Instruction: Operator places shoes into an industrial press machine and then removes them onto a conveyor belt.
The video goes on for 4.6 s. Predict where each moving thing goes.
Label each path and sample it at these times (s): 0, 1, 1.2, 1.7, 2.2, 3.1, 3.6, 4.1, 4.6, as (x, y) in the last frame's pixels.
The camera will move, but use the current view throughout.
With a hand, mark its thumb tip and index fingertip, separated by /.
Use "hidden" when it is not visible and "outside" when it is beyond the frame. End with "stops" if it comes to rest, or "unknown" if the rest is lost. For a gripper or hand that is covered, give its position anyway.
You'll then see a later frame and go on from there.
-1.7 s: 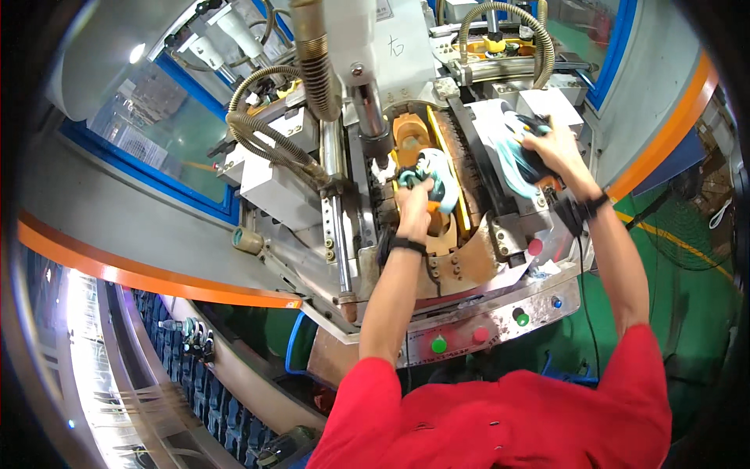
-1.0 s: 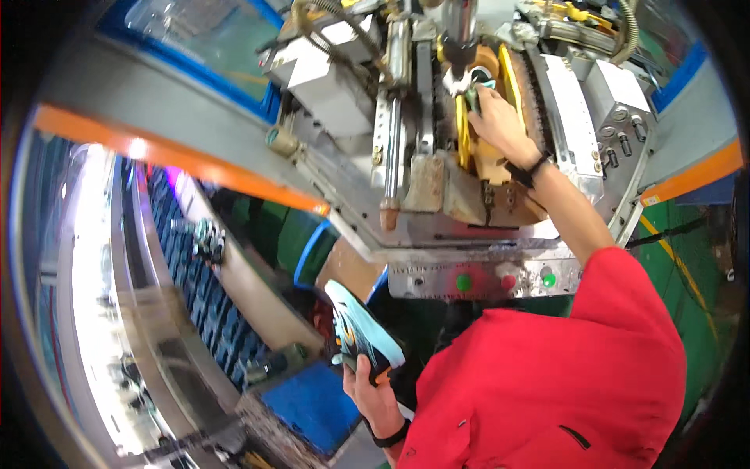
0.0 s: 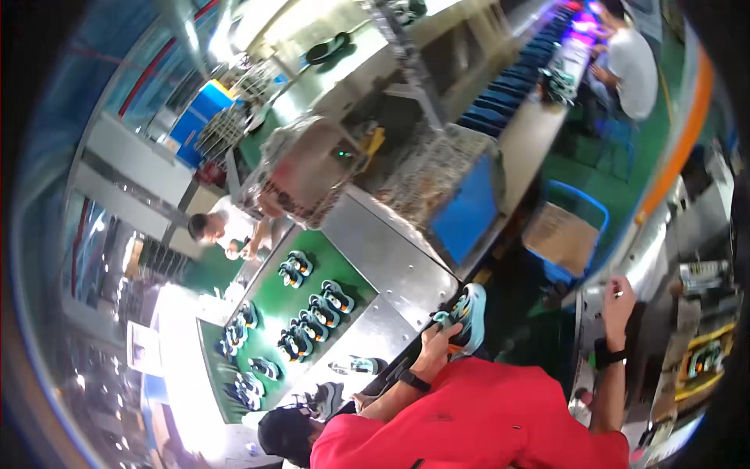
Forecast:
black, white and teal sneaker: (464, 320) (309, 250) (308, 250) (305, 257) stops
black, white and teal sneaker: hidden hidden hidden (287, 76) (450, 96) (647, 466) hidden (694, 358) (696, 360)
black, white and teal sneaker: hidden hidden hidden hidden hidden (698, 360) (692, 368) (610, 263) (536, 308)
left hand: (459, 325)/(458, 321) (320, 253)/(308, 258) (320, 252)/(307, 259) (368, 265)/(371, 260) (427, 123)/(442, 101) (690, 367)/(695, 343) (690, 363)/(690, 360) (596, 272)/(597, 260) (522, 319)/(523, 313)
right hand: (610, 282)/(611, 278) (270, 101)/(257, 104) (271, 106)/(252, 111) (297, 74)/(285, 60) (451, 92)/(470, 77) unknown

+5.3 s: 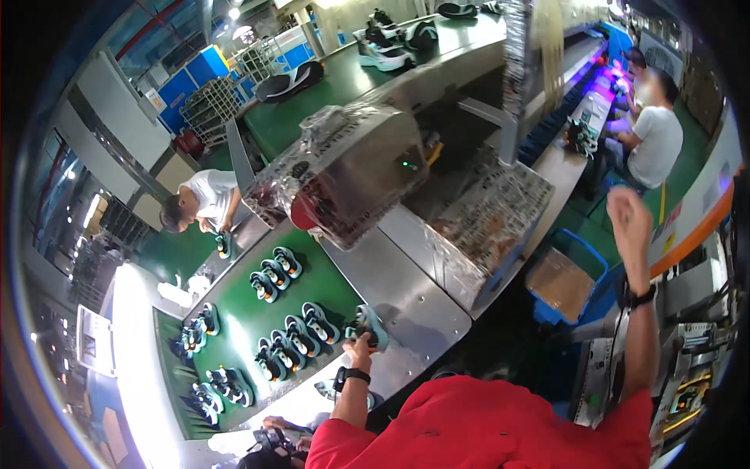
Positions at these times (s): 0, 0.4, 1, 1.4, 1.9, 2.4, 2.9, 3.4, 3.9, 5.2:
black, white and teal sneaker: (368, 328) (335, 309) (336, 309) hidden hidden hidden hidden hidden (327, 319) (327, 319)
black, white and teal sneaker: (387, 54) (387, 54) (390, 46) (527, 207) (664, 365) hidden hidden (674, 400) (683, 395) hidden
black, white and teal sneaker: hidden hidden hidden hidden hidden hidden hidden (681, 356) (622, 356) (310, 272)
left hand: (368, 333)/(363, 330) (352, 318)/(336, 322) (347, 315)/(333, 319) (459, 245)/(501, 260) (648, 364)/(658, 347) (661, 436)/(667, 417) (669, 413)/(671, 404) (648, 356)/(647, 342) (579, 366)/(574, 356) (318, 276)/(315, 280)
right hand: (612, 205)/(614, 197) (428, 40)/(439, 29) (398, 50)/(405, 31) (537, 233)/(527, 188) (656, 399)/(669, 379) unknown

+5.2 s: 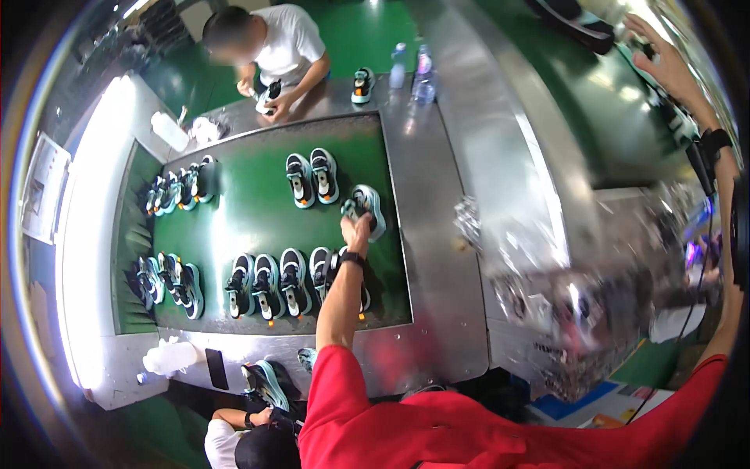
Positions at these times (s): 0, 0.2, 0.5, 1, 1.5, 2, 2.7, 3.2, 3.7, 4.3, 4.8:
black, white and teal sneaker: (364, 211) (349, 167) stops
black, white and teal sneaker: (642, 56) (573, 12) (594, 29) hidden outside outside outside outside outside hidden hidden
black, white and teal sneaker: hidden hidden hidden hidden hidden hidden hidden outside outside (462, 362) (372, 168)
left hand: (367, 216)/(357, 215) (359, 182)/(342, 173) (405, 245)/(393, 234) (604, 396)/(625, 337) outside/(608, 468) outside outside (565, 460)/(570, 444) (516, 460)/(515, 450) (427, 335)/(422, 326) (373, 181)/(357, 173)
right hand: (636, 59)/(628, 17) (573, 22)/outside (578, 32)/(574, 13) unknown

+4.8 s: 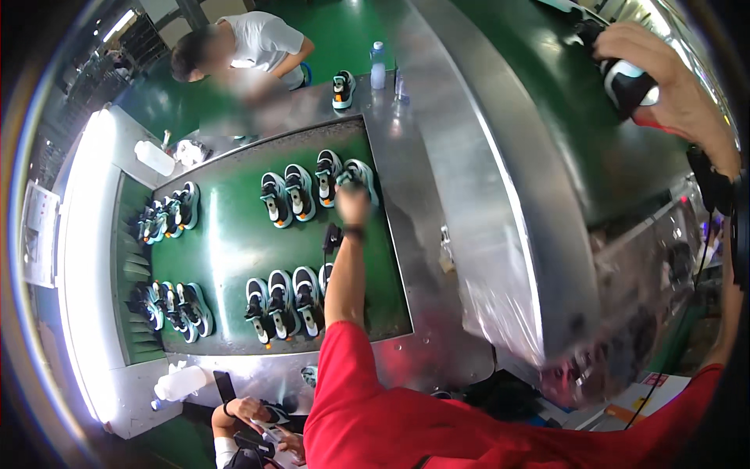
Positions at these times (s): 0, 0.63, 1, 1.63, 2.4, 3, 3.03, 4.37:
black, white and teal sneaker: (621, 73) hidden hidden outside outside outside outside outside
left hand: (362, 192)/(345, 186) (547, 394)/(555, 357) (664, 426)/(700, 382) outside outside outside/(592, 458) (587, 468)/(592, 454) outside

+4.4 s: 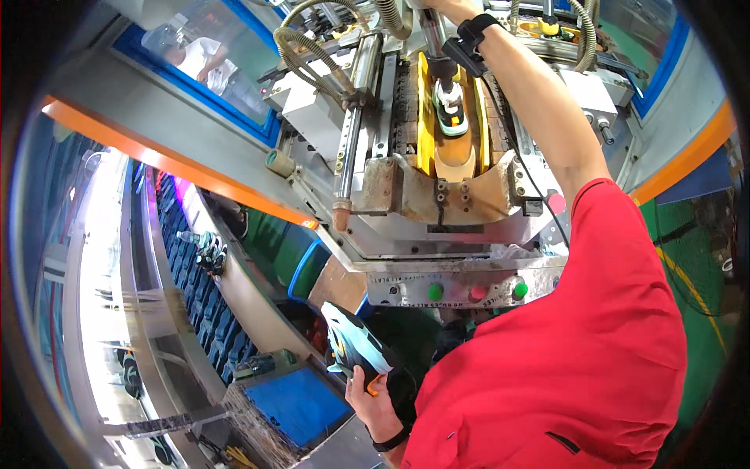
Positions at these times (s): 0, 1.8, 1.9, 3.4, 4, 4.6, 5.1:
black, white and teal sneaker: (355, 344) outside outside hidden hidden hidden hidden
black, white and teal sneaker: hidden hidden hidden (455, 119) (438, 179) (325, 333) (345, 339)
black, white and teal sneaker: hidden hidden hidden (576, 170) (476, 104) (449, 119) (449, 119)
left hand: (356, 368)/(357, 365) outside outside (462, 136)/(439, 136) (422, 200)/(424, 189) (321, 353)/(317, 342) (341, 362)/(337, 351)

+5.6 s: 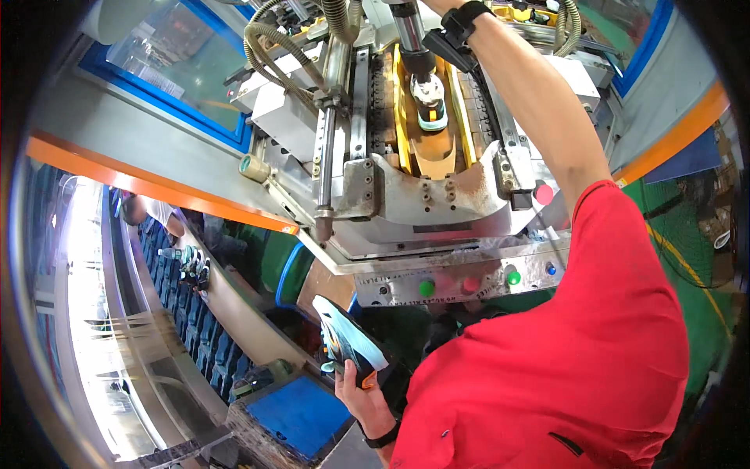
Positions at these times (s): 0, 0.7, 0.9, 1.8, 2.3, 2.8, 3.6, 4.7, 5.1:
black, white and teal sneaker: (349, 340) (386, 412) (406, 431) outside hidden hidden hidden hidden outside
black, white and teal sneaker: hidden hidden hidden hidden hidden (373, 430) (426, 96) (327, 392) (371, 465)
black, white and teal sneaker: hidden hidden hidden (158, 435) outside (242, 457) (560, 133) (423, 113) (423, 113)
left hand: (347, 364)/(342, 352) (391, 433)/(385, 431) (404, 446)/(403, 446) outside outside (256, 461)/(246, 427) (439, 112)/(412, 106) (364, 398)/(354, 391) (394, 437)/(390, 433)
right hand: outside (394, 86)/(391, 76) (323, 104)/(318, 95) (152, 423)/(142, 427) outside (285, 462)/(245, 445) (574, 141)/(582, 119) (409, 234)/(402, 227) (404, 252)/(403, 251)

